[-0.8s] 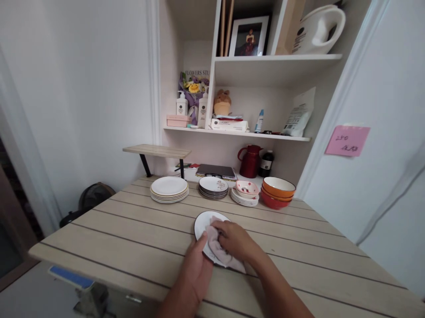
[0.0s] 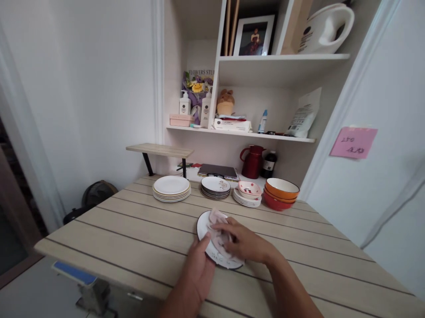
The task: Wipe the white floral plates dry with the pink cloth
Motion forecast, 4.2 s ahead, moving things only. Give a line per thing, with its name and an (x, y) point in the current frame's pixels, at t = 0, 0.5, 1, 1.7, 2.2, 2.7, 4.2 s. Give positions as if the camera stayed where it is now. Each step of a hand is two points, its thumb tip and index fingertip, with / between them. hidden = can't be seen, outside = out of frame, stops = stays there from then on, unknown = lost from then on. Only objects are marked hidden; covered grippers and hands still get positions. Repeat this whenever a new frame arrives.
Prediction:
pink cloth: (219, 232) (212, 221) (220, 242) (225, 239) (218, 219) (225, 246) (218, 248)
right hand: (230, 246)/(213, 228) (217, 239)/(205, 222) (225, 256)/(217, 242) (228, 252)/(220, 242) (219, 235)/(213, 222) (222, 254)/(222, 246) (215, 253)/(210, 240)

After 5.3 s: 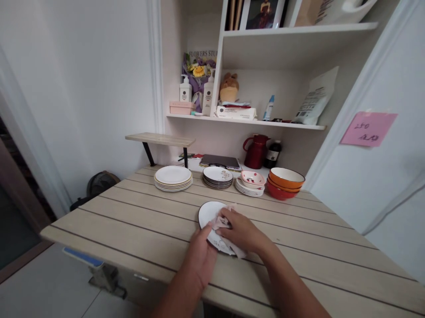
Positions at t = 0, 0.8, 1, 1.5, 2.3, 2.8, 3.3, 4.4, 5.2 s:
pink cloth: (224, 226) (232, 236) (228, 231) (220, 214) (222, 222) (221, 219) (226, 230) (226, 230) (223, 221)
right hand: (220, 232)/(220, 223) (224, 229)/(228, 225) (222, 233)/(223, 226) (220, 229)/(217, 213) (219, 234)/(217, 223) (219, 230)/(218, 220) (220, 235)/(221, 227) (219, 229)/(223, 223) (217, 231)/(218, 222)

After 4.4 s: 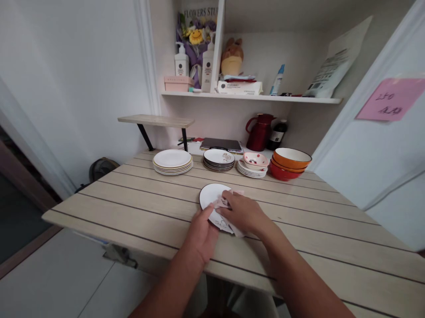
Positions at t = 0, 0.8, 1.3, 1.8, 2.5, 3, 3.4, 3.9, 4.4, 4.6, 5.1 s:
pink cloth: (226, 210) (223, 202) (222, 200) (223, 201) (227, 212) (228, 203) (210, 191) (223, 198) (221, 197) (216, 208) (214, 208)
left hand: (218, 203)/(220, 195) (218, 202)/(221, 195) (218, 203)/(221, 195) (218, 203)/(221, 195) (211, 198)/(220, 193) stops
right hand: (220, 209)/(223, 204) (218, 211)/(218, 203) (218, 211)/(217, 201) (218, 211)/(217, 201) (222, 216)/(217, 208) (222, 199)/(225, 194) (209, 205)/(206, 192) (223, 205)/(222, 198) (221, 204)/(219, 196) (212, 213)/(210, 204) (213, 214)/(210, 208)

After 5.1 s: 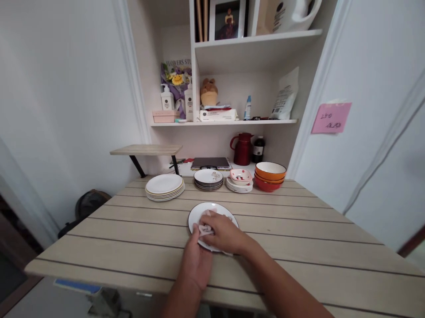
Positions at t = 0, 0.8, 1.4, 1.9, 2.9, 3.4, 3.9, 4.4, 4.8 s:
white floral plate with dark rim: (213, 226) (213, 227) (211, 227) (209, 226) (222, 230) (222, 230) (222, 235) stops
pink cloth: (207, 231) (237, 205) (210, 233) (215, 231) (226, 227) (241, 239) (228, 215) (237, 236) (225, 215)
right hand: (207, 238)/(203, 231) (237, 193)/(234, 192) (232, 193)/(231, 186) (219, 209)/(211, 212) (242, 222)/(227, 218) (244, 224)/(232, 221) (240, 224)/(228, 219) (241, 227)/(234, 224) (243, 226)/(229, 219)

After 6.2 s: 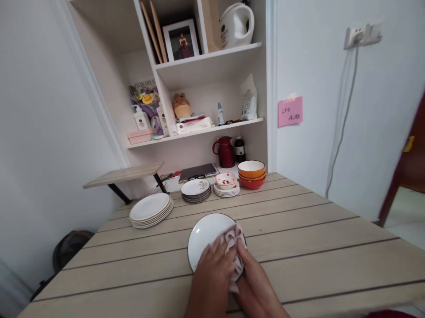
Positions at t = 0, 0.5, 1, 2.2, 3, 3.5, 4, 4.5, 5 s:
white floral plate with dark rim: (216, 248) (216, 252) (217, 251) (213, 257) (216, 256) (216, 253) (215, 255) stops
pink cloth: (230, 250) (211, 237) (224, 229) (206, 235) (211, 231) (236, 244) (212, 235) (224, 234) (207, 232)
left hand: (227, 265)/(237, 248) (211, 253)/(212, 240) (220, 243)/(224, 230) (208, 254)/(206, 240) (211, 247)/(209, 234) (235, 261)/(235, 244) (214, 251)/(210, 239) (220, 252)/(222, 237) (196, 246)/(200, 228)

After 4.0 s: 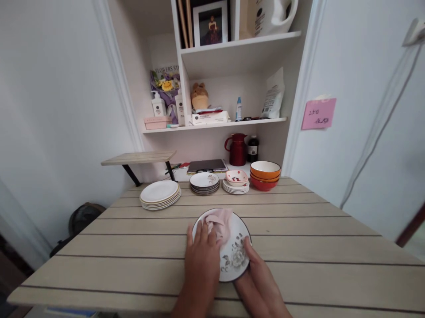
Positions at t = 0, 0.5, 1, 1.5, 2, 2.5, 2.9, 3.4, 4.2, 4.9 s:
white floral plate with dark rim: (221, 245) (223, 244) (221, 246) (219, 243) (217, 240) (213, 242) (213, 243) (216, 210) (204, 212) (216, 223)
pink cloth: (218, 226) (231, 227) (214, 222) (184, 213) (194, 211) (199, 221) (199, 229) (199, 212) (191, 212) (197, 214)
left hand: (219, 241)/(215, 229) (226, 243)/(228, 230) (202, 234)/(208, 218) (182, 213)/(180, 203) (187, 206)/(192, 192) (193, 207)/(202, 199) (205, 208)/(200, 211) (191, 195)/(192, 193) (190, 205)/(185, 197) (192, 198)/(189, 177)
right hand: (242, 235)/(227, 228) (243, 234)/(230, 228) (239, 237)/(227, 230) (230, 229)/(229, 229) (223, 218)/(221, 216) (218, 218)/(218, 220) (214, 217)/(209, 214) (223, 194)/(220, 192) (221, 212)/(217, 201) (222, 202)/(217, 203)

